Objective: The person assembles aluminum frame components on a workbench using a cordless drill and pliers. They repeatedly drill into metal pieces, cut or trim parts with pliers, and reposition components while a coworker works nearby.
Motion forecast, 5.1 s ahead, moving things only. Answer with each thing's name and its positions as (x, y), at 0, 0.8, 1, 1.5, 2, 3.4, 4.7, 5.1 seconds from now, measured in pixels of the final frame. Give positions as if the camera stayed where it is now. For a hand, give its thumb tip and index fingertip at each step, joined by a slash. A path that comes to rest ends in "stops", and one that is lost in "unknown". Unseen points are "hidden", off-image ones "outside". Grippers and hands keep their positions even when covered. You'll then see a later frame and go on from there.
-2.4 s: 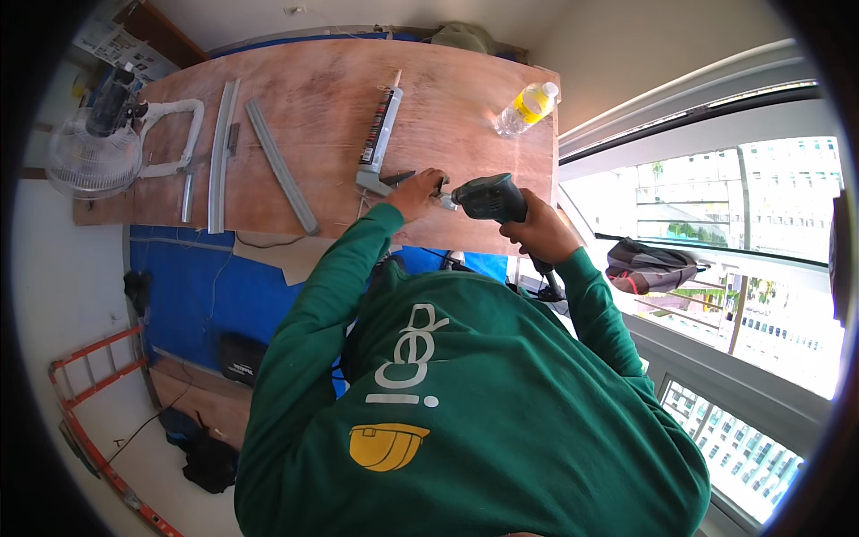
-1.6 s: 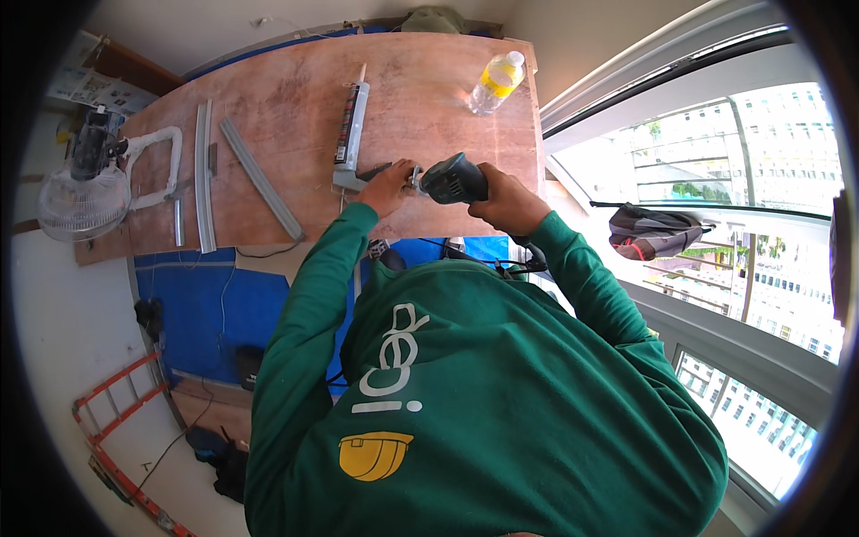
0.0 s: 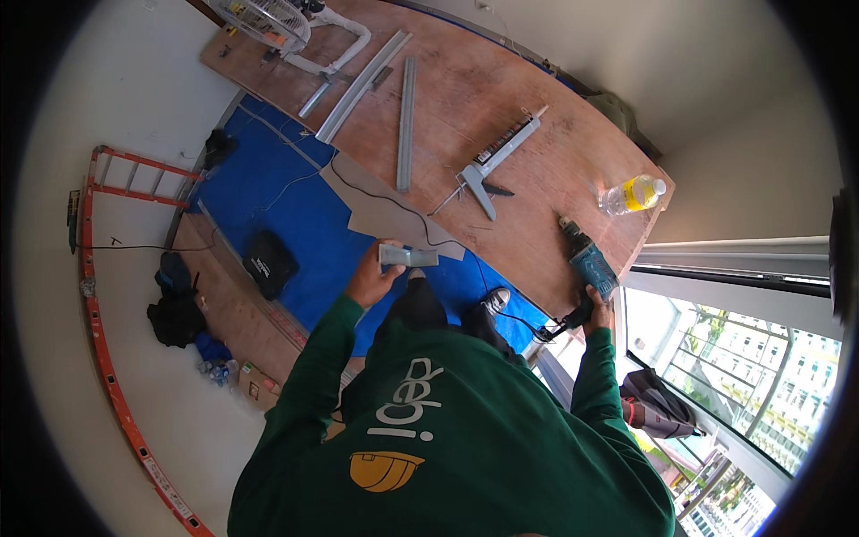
dark green corded drill: (591, 267) (586, 241) stops
teal corded drill: (72, 215) (72, 215) (72, 215) (72, 215) (72, 215) (72, 215) (76, 211) (154, 152)
small aluminum bracket: (408, 256) (272, 271) (255, 262) (223, 211) (236, 165) (162, 261) (172, 289) (184, 262)
left hand: (402, 266)/(399, 246) (270, 275)/(265, 265) (254, 266)/(249, 258) (222, 213)/(217, 208) (231, 171)/(232, 162) (160, 262)/(158, 262) (171, 290)/(169, 290) (181, 261)/(180, 253)
right hand: (589, 288)/(590, 284) (518, 303)/(532, 293) (455, 303)/(467, 295) (344, 193)/(353, 202) (384, 231)/(389, 234) (196, 161)/(195, 162) (82, 207)/(83, 208) (148, 165)/(155, 146)

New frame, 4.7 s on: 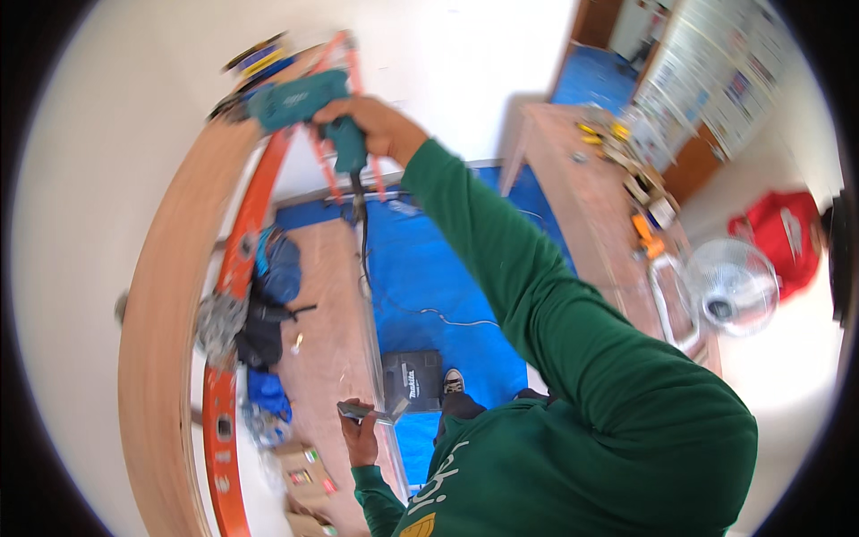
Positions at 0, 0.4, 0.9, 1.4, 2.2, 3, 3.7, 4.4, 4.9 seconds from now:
teal corded drill: (302, 102) (610, 316) (648, 512) (650, 510) (662, 462) (660, 463) (674, 451) (662, 460) (663, 459)
small aluminum bracket: (373, 412) (401, 378) (594, 419) (664, 429) (661, 419) stops
left hand: (371, 415)/(356, 401) (399, 375)/(397, 358) (590, 421)/(598, 406) (661, 429)/(671, 419) (658, 420)/(668, 409) stops
right hand: (323, 118)/(314, 117) (623, 357)/(624, 322) (637, 528)/(649, 524) (643, 521)/(652, 521) (661, 476)/(670, 473) (661, 481)/(666, 471) (673, 468)/(678, 459) (661, 476)/(666, 469) (663, 475)/(667, 469)

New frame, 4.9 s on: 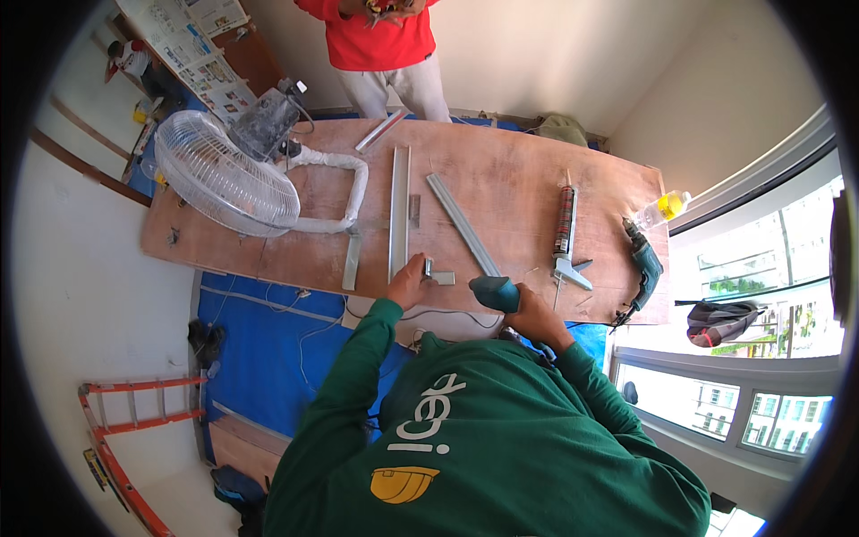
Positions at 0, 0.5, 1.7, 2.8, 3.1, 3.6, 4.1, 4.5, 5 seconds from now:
teal corded drill: (495, 293) (481, 293) (477, 293) (478, 297) (501, 285) (471, 269) (461, 265) stops
right hand: (509, 314)/(513, 294) (498, 312)/(502, 298) (493, 313)/(495, 300) (495, 314)/(497, 300) (515, 304)/(518, 290) (489, 288)/(490, 274) (480, 283)/(481, 269) (479, 282)/(481, 270) (477, 277)/(481, 267)

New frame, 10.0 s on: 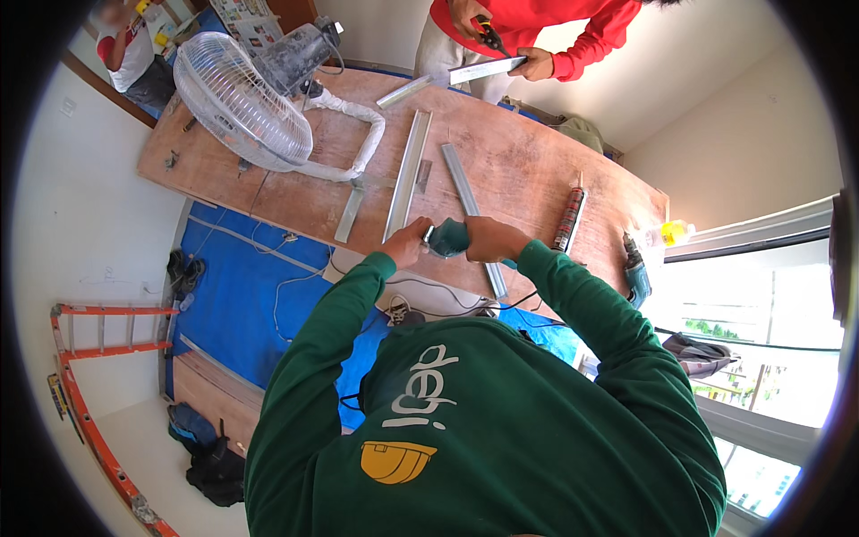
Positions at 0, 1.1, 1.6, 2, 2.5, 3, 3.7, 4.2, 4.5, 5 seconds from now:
teal corded drill: (450, 238) (448, 237) (446, 237) (445, 237) (444, 237) (443, 236) (442, 236) (432, 240) (439, 238) (446, 237)
left hand: (425, 249)/(431, 230) (423, 250)/(429, 230) (423, 250)/(428, 231) (423, 249)/(428, 231) (422, 250)/(429, 230) (422, 250)/(427, 230) (404, 235)/(416, 215) (495, 4)/(474, 14) (480, 25)/(474, 27) (479, 21)/(475, 19)
right hand: (473, 253)/(471, 237) (471, 254)/(471, 244) (470, 255)/(468, 243) (466, 253)/(467, 245) (467, 251)/(467, 246) (465, 251)/(466, 248) (462, 254)/(460, 246) (450, 258)/(447, 250) (456, 257)/(453, 249) (463, 253)/(460, 245)

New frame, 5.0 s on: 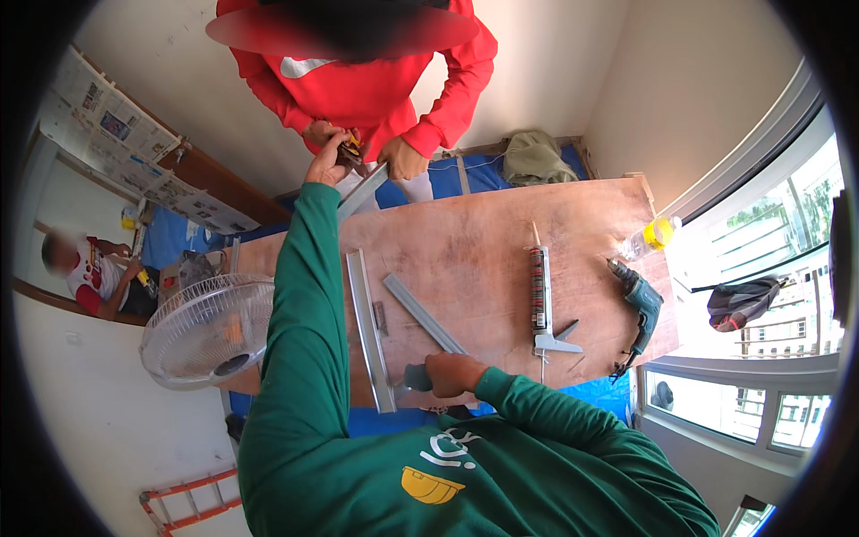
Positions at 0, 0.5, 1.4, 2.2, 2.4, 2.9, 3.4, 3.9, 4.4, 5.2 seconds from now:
teal corded drill: (419, 377) (418, 374) (418, 369) (417, 367) (420, 365) (423, 363) (423, 363) (428, 358) (424, 357) (420, 359)
left hand: (349, 131)/(345, 131) (349, 128)/(350, 135) (352, 137)/(349, 142) (354, 133)/(354, 141) (353, 131)/(355, 145) (318, 208)/(299, 196) (342, 386)/(334, 376) (362, 416)/(356, 404) (394, 425)/(385, 416) (439, 472)/(437, 464)
right hand: (438, 386)/(436, 376) (436, 383)/(437, 375) (436, 380)/(436, 373) (438, 377)/(437, 370) (439, 373)/(440, 368) (445, 372)/(448, 370) (449, 372)/(452, 369) (455, 370)/(460, 366) (449, 367)/(453, 361) (446, 366)/(450, 361)

